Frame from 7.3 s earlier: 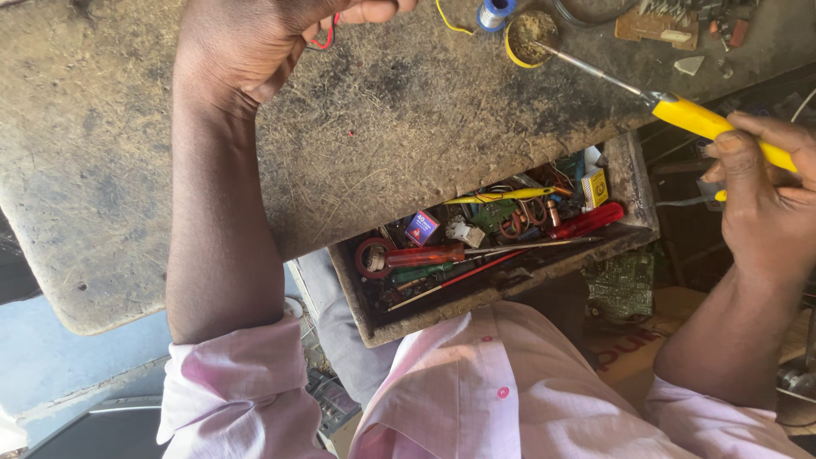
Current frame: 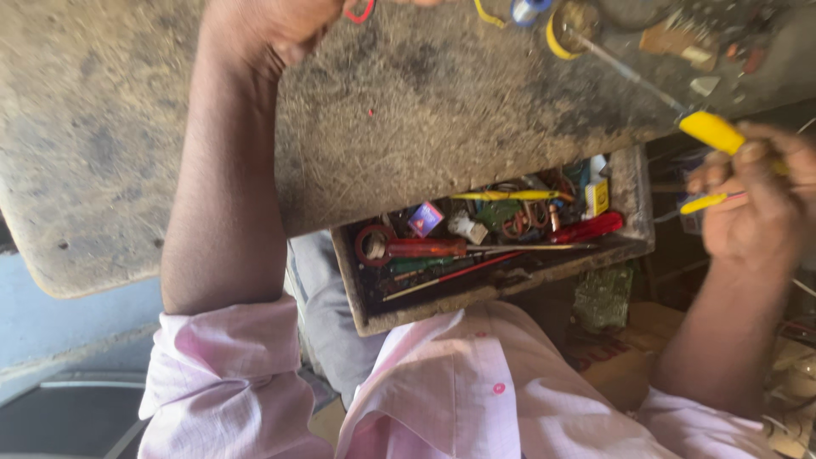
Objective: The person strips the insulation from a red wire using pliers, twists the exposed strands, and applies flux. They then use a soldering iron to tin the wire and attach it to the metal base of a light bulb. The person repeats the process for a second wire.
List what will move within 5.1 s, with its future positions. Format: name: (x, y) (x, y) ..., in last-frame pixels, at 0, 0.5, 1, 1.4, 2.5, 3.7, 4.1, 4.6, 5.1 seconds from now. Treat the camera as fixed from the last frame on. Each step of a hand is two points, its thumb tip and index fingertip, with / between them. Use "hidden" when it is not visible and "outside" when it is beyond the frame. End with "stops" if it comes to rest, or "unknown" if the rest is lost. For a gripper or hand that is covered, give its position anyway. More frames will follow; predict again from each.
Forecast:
yellow soldering iron: (701, 124) (688, 126) (780, 91) (671, 92) (715, 103) (624, 100) (620, 101) stops
red and black twisted wire: hidden outside outside outside (456, 44) outside outside stops
right hand: (747, 156)/(744, 149) (724, 152)/(713, 139) (795, 155)/(780, 155) (698, 126)/(717, 113) (727, 160)/(749, 140) (643, 146)/(670, 132) (640, 141)/(667, 132) stops

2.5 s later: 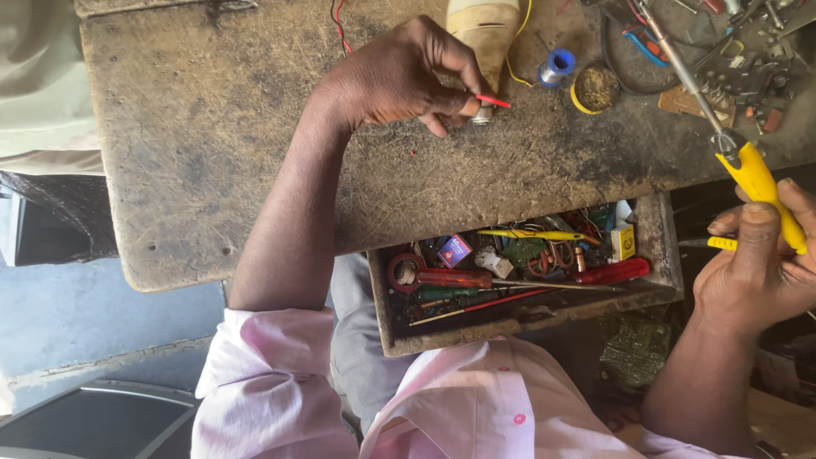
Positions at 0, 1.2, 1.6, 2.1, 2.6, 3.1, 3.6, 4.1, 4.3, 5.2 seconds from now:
yellow soldering iron: (739, 159) (645, 152) (640, 153) (639, 154) (639, 156) (635, 160) stops
white light bulb: (482, 38) (502, 46) stops
red and black twisted wire: (490, 99) (509, 20) (509, 21) (510, 22) (511, 24) (509, 31) stops
left hand: (477, 102)/(480, 101) (503, 40)/(511, 37) (500, 41)/(511, 37) (501, 41)/(513, 36) (503, 41)/(515, 44) (495, 52)/(509, 46) (498, 61)/(505, 53) (504, 58)/(511, 55) (504, 52)/(512, 56) (503, 52)/(513, 56)
right hand: (756, 213)/(777, 196) (666, 195)/(691, 183) (662, 191)/(687, 183) (660, 194)/(684, 186) (660, 191)/(683, 187) (657, 196)/(679, 190) (651, 200)/(678, 191) (654, 198)/(680, 191) (657, 199)/(680, 191) (648, 198)/(675, 195)

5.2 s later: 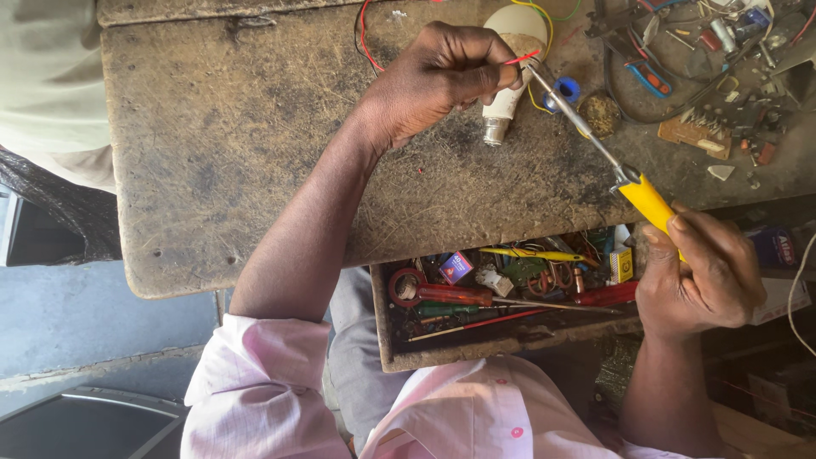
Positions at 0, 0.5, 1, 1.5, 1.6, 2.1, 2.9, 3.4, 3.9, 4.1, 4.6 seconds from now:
yellow soldering iron: (635, 190) (642, 189) (814, 184) outside outside (798, 158) stops
red and black twisted wire: (516, 60) (518, 58) (506, 61) (487, 61) (488, 63) (483, 59) (506, 68) (515, 77) (512, 88) (515, 91) (513, 96)
round yellow flux tin: (598, 116) (598, 116) (598, 116) (598, 116) (598, 116) (598, 116) (598, 116) (607, 106) (555, 99) stops
left hand: (511, 77)/(520, 81) (508, 73)/(517, 86) (500, 79)/(509, 73) (488, 78)/(494, 65) (487, 77)/(494, 66) (471, 75)/(478, 64) (504, 84)/(510, 74) (518, 92)/(519, 90) (520, 101)/(525, 93) (519, 105)/(518, 105) (520, 107)/(521, 109)
right hand: (646, 223)/(673, 221) (660, 224)/(689, 215) (809, 238)/outside outside outside (618, 232)/(642, 212) (567, 150)/(627, 85) (573, 130)/(623, 86) (530, 125)/(581, 69) (531, 124)/(579, 70) (525, 125)/(576, 75)

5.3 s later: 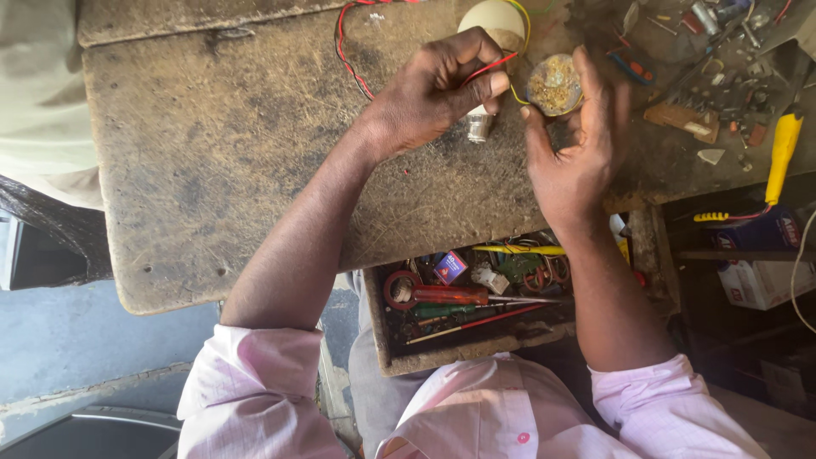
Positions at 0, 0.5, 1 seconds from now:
red and black twisted wire: (491, 66) (509, 91) (509, 98)
round yellow flux tin: (556, 85) (550, 88) (537, 93)
left hand: (504, 83)/(501, 85) (504, 98)/(510, 89) (502, 103)/(507, 94)
right hand: (528, 113)/(580, 57) (525, 114)/(575, 59) (513, 118)/(558, 70)

